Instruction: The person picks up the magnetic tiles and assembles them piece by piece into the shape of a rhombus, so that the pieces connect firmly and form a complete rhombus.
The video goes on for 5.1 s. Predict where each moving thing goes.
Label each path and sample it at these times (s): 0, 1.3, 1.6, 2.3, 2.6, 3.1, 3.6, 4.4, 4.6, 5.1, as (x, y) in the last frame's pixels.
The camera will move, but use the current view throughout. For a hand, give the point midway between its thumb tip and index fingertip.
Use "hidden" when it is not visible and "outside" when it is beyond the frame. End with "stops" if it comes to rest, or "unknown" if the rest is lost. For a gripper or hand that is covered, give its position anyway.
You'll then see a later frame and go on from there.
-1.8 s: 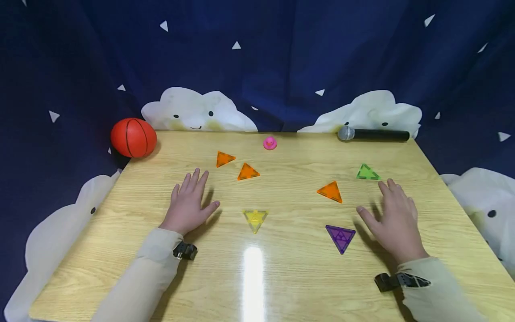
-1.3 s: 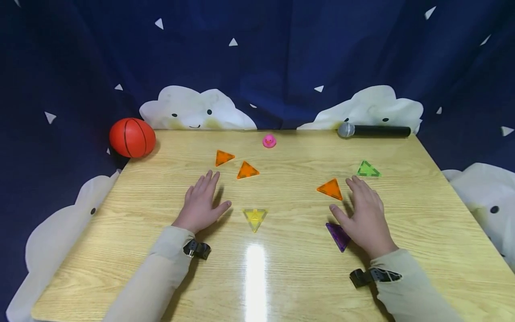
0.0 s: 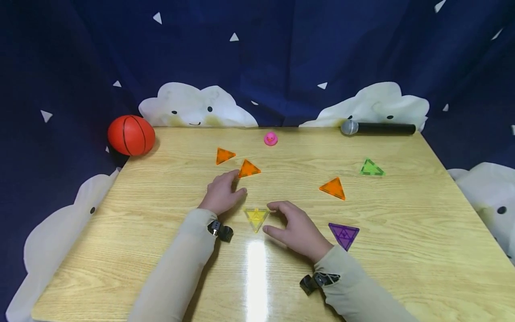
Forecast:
yellow triangular magnetic tile: (257, 217) (264, 214) (271, 215) (287, 218) stops
orange triangular magnetic tile: (249, 169) (252, 170) (252, 173) (249, 180) (249, 185) (248, 187) (249, 191) (255, 198) (255, 200) (257, 202)
left hand: (244, 179) (247, 172) (246, 175) (245, 180) (245, 182) (248, 182) (249, 188) (256, 196) stops
right hand: (268, 215) (267, 220) (275, 221) (292, 225) stops

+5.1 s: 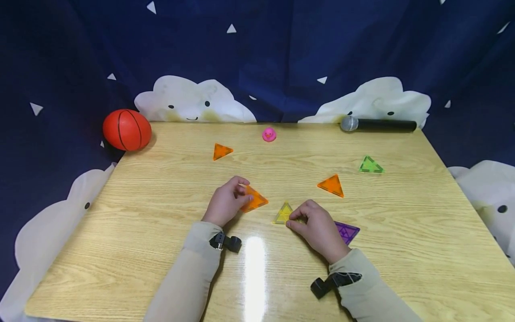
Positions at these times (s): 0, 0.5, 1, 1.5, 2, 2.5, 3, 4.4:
orange triangular magnetic tile: (254, 199) (260, 204) (263, 205) (267, 207) (268, 207) (268, 209) (269, 206) (265, 207)
left hand: (253, 191) (257, 194) (260, 197) (263, 201) (265, 201) (268, 204) (270, 201) (235, 167)
right hand: (290, 222) (290, 222) (290, 222) (289, 220) (291, 213) (290, 210) stops

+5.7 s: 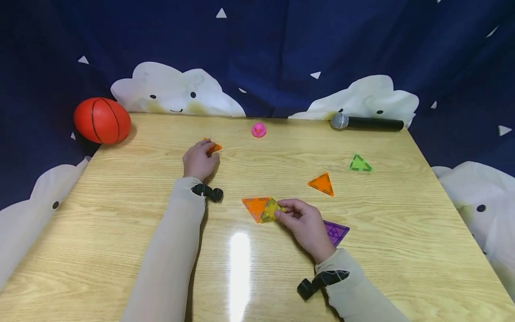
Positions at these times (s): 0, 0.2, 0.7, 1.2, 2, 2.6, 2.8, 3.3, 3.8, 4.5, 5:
orange triangular magnetic tile: (212, 148) (213, 150) (214, 154) (220, 162) (229, 178) (230, 187) (230, 189) (230, 193) (228, 191) (229, 190) (235, 192)
left hand: (217, 148) (218, 150) (220, 158) (225, 166) (235, 176) (237, 185) (235, 188) (235, 193) (232, 189) (231, 185) (237, 188)

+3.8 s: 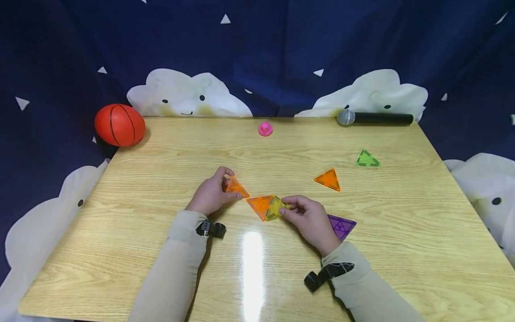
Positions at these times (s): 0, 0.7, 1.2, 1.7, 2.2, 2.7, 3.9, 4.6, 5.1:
yellow triangular magnetic tile: (276, 207) (275, 207) (275, 208) (276, 209) (278, 206) (280, 204) (276, 202) (274, 203) (267, 197)
orange triangular magnetic tile: (260, 205) (260, 205) (260, 205) (260, 211) (263, 212) (268, 212) (271, 213) (270, 215) (264, 207)
orange triangular magnetic tile: (236, 188) (236, 187) (242, 188) (251, 192) (257, 196) (261, 197) (266, 200) (265, 202) (256, 200)
left hand: (240, 186) (239, 182) (244, 185) (251, 187) (255, 190) (262, 197) (271, 201) (274, 203) (264, 194)

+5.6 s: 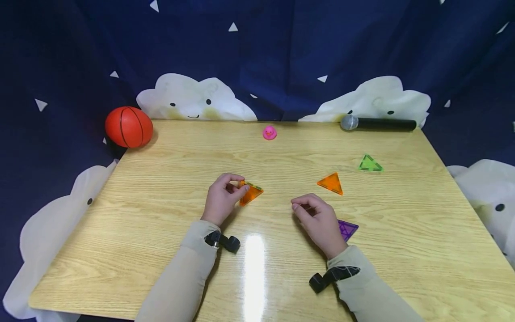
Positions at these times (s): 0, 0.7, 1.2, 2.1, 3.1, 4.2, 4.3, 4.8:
yellow triangular magnetic tile: (251, 186) (228, 168) (223, 158) hidden (223, 157) stops
orange triangular magnetic tile: (250, 195) (227, 178) (223, 168) hidden (221, 167) stops
orange triangular magnetic tile: (243, 191) (219, 172) (215, 161) stops
green triangular magnetic tile: (369, 164) (369, 164) (369, 164) (366, 164) (368, 166) (363, 173) stops
left hand: (249, 184) (225, 168) (220, 159) (241, 158) (310, 209) (338, 229) (341, 228) (344, 227)
right hand: (295, 204) (313, 191) (335, 173) (366, 166) (373, 167) (367, 177) stops

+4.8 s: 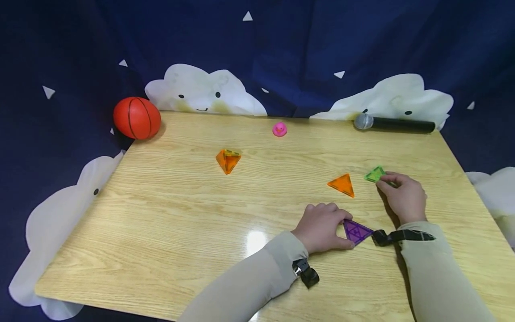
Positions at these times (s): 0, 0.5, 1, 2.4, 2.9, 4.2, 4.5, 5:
orange triangular magnetic tile: (343, 184) (343, 184) (343, 184) (343, 184) (340, 184) (330, 189) (320, 184) (320, 184)
green triangular magnetic tile: (377, 175) (375, 180) (376, 185) (379, 192) (362, 191) (351, 198) (361, 188) (365, 190)
purple triangular magnetic tile: (356, 233) (340, 222) (314, 211) (303, 208) stops
left hand: (356, 231) (338, 221) (313, 211) (304, 206) stops
right hand: (382, 178) (379, 183) (381, 182) (383, 192) (371, 190) (345, 196) (359, 186) (366, 191)

